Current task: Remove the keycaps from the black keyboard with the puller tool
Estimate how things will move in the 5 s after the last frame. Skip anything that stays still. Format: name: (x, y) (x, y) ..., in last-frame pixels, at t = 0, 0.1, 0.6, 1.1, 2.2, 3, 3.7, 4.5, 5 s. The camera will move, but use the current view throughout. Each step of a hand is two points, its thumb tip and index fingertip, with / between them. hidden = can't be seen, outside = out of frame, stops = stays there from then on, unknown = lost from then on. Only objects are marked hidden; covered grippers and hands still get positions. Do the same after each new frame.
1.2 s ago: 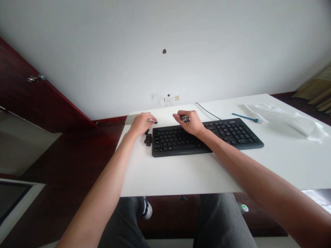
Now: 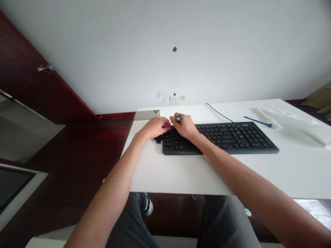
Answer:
dark gray keycap puller tool: (178, 119) (179, 119) (174, 120) (177, 115) (180, 113) (168, 118) (172, 115) (173, 123) (169, 129)
right hand: (172, 119)/(176, 124) (173, 119)/(177, 124) (172, 122)/(174, 125) (174, 120)/(176, 127) (172, 120)/(174, 126) (172, 118)/(178, 120) (173, 129)/(179, 130) (178, 125)/(175, 124) (178, 127)/(175, 129)

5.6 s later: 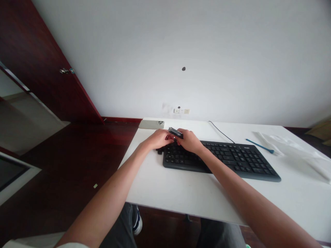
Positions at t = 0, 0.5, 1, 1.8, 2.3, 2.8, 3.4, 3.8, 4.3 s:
right hand: (177, 138)/(176, 139) (174, 134)/(178, 144) (176, 134)/(176, 139) (179, 139)/(182, 143) (178, 138)/(180, 140) (177, 138)/(180, 139) (177, 138)/(181, 139) (177, 139)/(181, 139) (181, 135)/(183, 136)

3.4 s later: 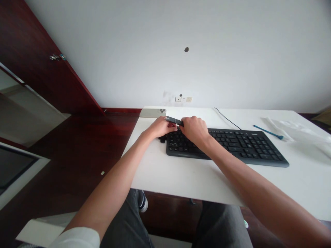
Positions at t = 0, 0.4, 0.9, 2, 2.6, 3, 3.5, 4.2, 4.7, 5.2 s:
dark gray keycap puller tool: (175, 121) (174, 122) (178, 117) (175, 119) (178, 118) (185, 122) (187, 125) (191, 124) (195, 127) (182, 124)
small black keycap: hidden hidden hidden hidden hidden hidden hidden (176, 128) (172, 120) (177, 118)
left hand: (176, 130)/(173, 130) (176, 129)/(174, 130) (176, 130)/(175, 130) (175, 130)/(175, 130) (176, 129)/(177, 129) (176, 129)/(173, 131) (176, 130)/(178, 130) (176, 130)/(175, 130) (171, 119)/(171, 119) (178, 119)/(175, 118)
right hand: (181, 126)/(184, 127) (180, 127)/(184, 127) (184, 123)/(187, 124) (179, 126)/(184, 125) (178, 126)/(182, 128) (177, 124)/(183, 130) (179, 124)/(182, 132) (182, 119)/(181, 128) (185, 117)/(181, 124) (190, 128)/(181, 119)

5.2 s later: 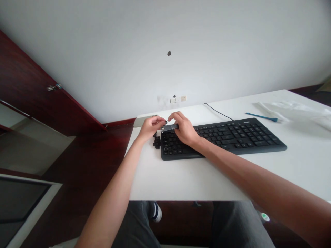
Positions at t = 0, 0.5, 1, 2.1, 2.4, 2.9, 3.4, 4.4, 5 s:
dark gray keycap puller tool: (171, 127) (168, 135) (171, 128) (169, 125) (175, 120) (176, 120) (179, 118) (198, 115) (186, 121)
left hand: (166, 123)/(165, 123) (169, 124)/(167, 125) (168, 124)/(169, 123) (166, 126)/(167, 120) (165, 126)/(165, 125) (168, 121)/(170, 122) (170, 125)/(170, 126) (163, 120)/(164, 120) (174, 124)/(173, 127)
right hand: (180, 130)/(169, 123) (171, 128)/(168, 126) (180, 127)/(169, 124) (175, 127)/(167, 123) (179, 122)/(171, 117) (181, 120)/(174, 119) (181, 119)/(175, 119) (184, 110)/(180, 117) (174, 117)/(178, 126)

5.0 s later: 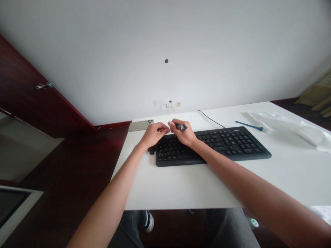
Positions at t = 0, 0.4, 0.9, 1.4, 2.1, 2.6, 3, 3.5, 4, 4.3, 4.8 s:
dark gray keycap puller tool: (181, 127) (184, 126) (183, 124) (184, 125) (180, 126) (173, 122) (169, 126) (171, 126) (175, 124) (175, 126) (171, 128)
left hand: (170, 130)/(169, 132) (165, 126)/(164, 129) (165, 127)/(163, 129) (167, 139)/(166, 139) (166, 139)/(166, 139) (165, 139)/(165, 139) (165, 138)/(165, 138) (166, 138)/(166, 139) (167, 139)/(169, 137) stops
right hand: (169, 123)/(173, 132) (170, 125)/(168, 130) (168, 126)/(169, 128) (172, 130)/(171, 132) (170, 130)/(172, 135) (167, 127)/(173, 136) (164, 131)/(169, 137) (170, 131)/(174, 137) (167, 129)/(172, 139) (166, 130)/(170, 135) (170, 133)/(175, 136)

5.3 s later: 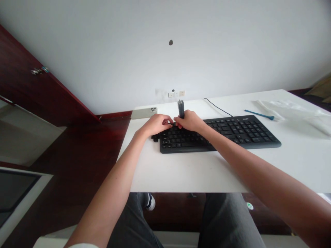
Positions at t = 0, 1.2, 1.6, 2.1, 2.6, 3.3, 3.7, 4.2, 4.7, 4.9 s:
right hand: (177, 120)/(179, 126) (173, 120)/(178, 126) (173, 119)/(179, 125) (174, 118)/(180, 124) (175, 118)/(179, 124) (173, 121)/(179, 125) (173, 120)/(178, 125) (171, 119)/(176, 124) stops

